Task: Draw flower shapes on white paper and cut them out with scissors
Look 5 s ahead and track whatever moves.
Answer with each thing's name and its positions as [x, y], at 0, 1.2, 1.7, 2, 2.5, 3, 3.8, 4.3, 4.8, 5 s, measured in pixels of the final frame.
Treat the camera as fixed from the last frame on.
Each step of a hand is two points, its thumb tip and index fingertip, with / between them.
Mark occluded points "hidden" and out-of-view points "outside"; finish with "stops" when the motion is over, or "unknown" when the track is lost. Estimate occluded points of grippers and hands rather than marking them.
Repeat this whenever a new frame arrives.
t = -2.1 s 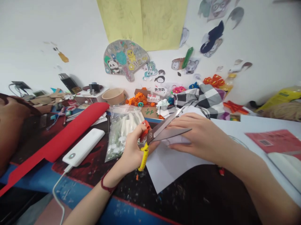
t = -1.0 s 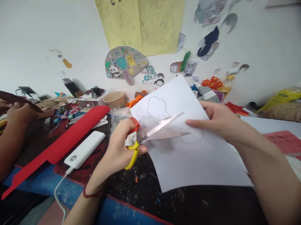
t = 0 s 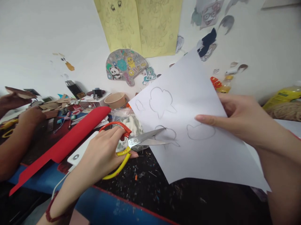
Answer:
scissors with red and yellow handles: [135, 141] [137, 142] [137, 142] [137, 143] [133, 142] [139, 137] [138, 139] [139, 138] [143, 137] [144, 139]
white paper with flower drawings: [184, 125] [183, 125] [188, 133] [193, 134] [199, 140] [188, 130] [185, 121] [187, 118] [186, 119] [186, 122]
left hand: [138, 153]/[125, 139] [138, 150]/[128, 140] [139, 151]/[131, 139] [138, 150]/[127, 144] [137, 146]/[123, 144] [135, 144]/[128, 139] [139, 149]/[128, 142] [139, 146]/[127, 139] [145, 144]/[136, 136] [144, 146]/[137, 136]
right hand: [198, 119]/[194, 107] [193, 119]/[202, 122] [198, 117]/[199, 117] [201, 115]/[200, 114] [205, 112]/[199, 112] [191, 119]/[189, 115] [194, 117]/[195, 110] [193, 121]/[197, 102] [191, 124]/[190, 103] [191, 125]/[190, 106]

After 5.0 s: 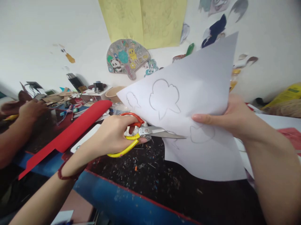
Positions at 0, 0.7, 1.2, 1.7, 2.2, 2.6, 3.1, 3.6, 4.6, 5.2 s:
scissors with red and yellow handles: [144, 131] [145, 131] [146, 131] [146, 133] [146, 133] [145, 134] [147, 134] [148, 136] stops
white paper with flower drawings: [186, 116] [185, 117] [187, 117] [188, 119] [189, 119] [187, 119] [188, 120] [187, 120] [187, 122] [188, 123]
left hand: [144, 139]/[137, 129] [146, 141]/[139, 129] [145, 140]/[137, 127] [148, 143]/[139, 130] [148, 141]/[141, 128] [146, 142]/[139, 129] [149, 145]/[140, 133] [150, 147]/[141, 137] [151, 146]/[147, 137] [150, 145]/[148, 136]
right hand: [192, 118]/[192, 99] [190, 125]/[199, 116] [192, 128]/[197, 94] [192, 118]/[190, 108] [193, 115]/[193, 101] [192, 119]/[190, 101] [192, 118]/[192, 99] [191, 119]/[190, 102] [190, 119]/[194, 96] [191, 119]/[194, 99]

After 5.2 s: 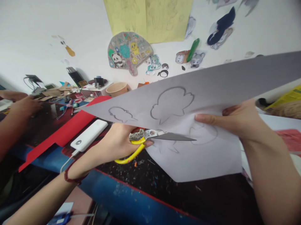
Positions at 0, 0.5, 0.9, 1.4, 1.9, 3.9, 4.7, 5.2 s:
white paper with flower drawings: [191, 120] [191, 122] [191, 123] [191, 124] [191, 126] [190, 135] [191, 140] [189, 149]
right hand: [194, 117]/[199, 95] [195, 118]/[201, 98] [195, 118]/[201, 95] [196, 120]/[203, 94] [197, 122]/[202, 99] [198, 132]/[195, 126] [198, 135]/[194, 132] [195, 143]/[194, 141]

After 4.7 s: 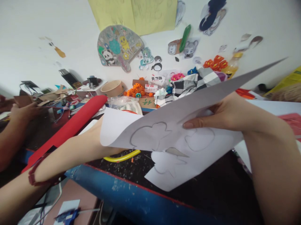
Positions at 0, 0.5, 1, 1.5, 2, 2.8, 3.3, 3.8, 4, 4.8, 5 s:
scissors with red and yellow handles: hidden hidden [142, 131] [133, 116] [129, 98] [134, 107] [130, 107] [138, 112] [140, 116] [101, 145] [112, 153]
white paper with flower drawings: [179, 133] [177, 141] [176, 121] [169, 105] [191, 96] [184, 100] [184, 105] [180, 103] [175, 105] [160, 142] [168, 146]
right hand: [185, 126]/[181, 124] [182, 135]/[182, 133] [193, 113]/[186, 82] [191, 102]/[186, 98] [215, 107]/[212, 101] [203, 119]/[205, 113] [198, 121]/[198, 119] [200, 117]/[221, 102] [195, 116]/[209, 99] [166, 222]/[176, 221] outside/[163, 194]

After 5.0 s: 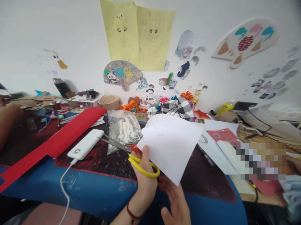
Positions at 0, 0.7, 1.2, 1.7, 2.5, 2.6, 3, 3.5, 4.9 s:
scissors with red and yellow handles: [130, 151] [160, 157] [162, 141] [161, 147] [166, 157] [169, 157] [173, 160] [177, 160] [178, 158]
white paper with flower drawings: [169, 142] [195, 152] [195, 153] [192, 154] [194, 151] [195, 151] [197, 153] [198, 155] [192, 159]
left hand: [146, 146]/[144, 146] [175, 159]/[170, 159] [170, 147]/[164, 144] [162, 151]/[158, 150] [169, 166]/[162, 162] [171, 167]/[165, 163] [176, 169]/[169, 165] [182, 170]/[169, 165] [183, 167]/[175, 162]
right hand: [160, 202]/[166, 178] [201, 169]/[205, 169] [226, 161]/[226, 163] [196, 161]/[197, 167] [197, 160]/[196, 160] [197, 161]/[196, 164] [197, 163]/[198, 164] [196, 166]/[195, 167] [193, 169]/[193, 172]

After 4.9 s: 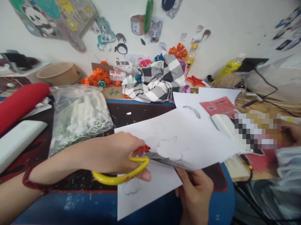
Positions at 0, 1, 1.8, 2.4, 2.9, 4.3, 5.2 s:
white paper with flower drawings: [174, 149] [174, 149] [168, 149] [166, 149] [167, 149] [168, 149] [169, 150]
left hand: [153, 179]/[147, 161] [153, 182]/[141, 162] [148, 181]/[144, 158] [147, 179]/[140, 160] stops
right hand: [174, 166]/[174, 169] [175, 168]/[174, 167] [176, 169]/[175, 184] [179, 167]/[179, 184] [180, 166]/[179, 182] [182, 168]/[180, 183] [183, 168]/[182, 185]

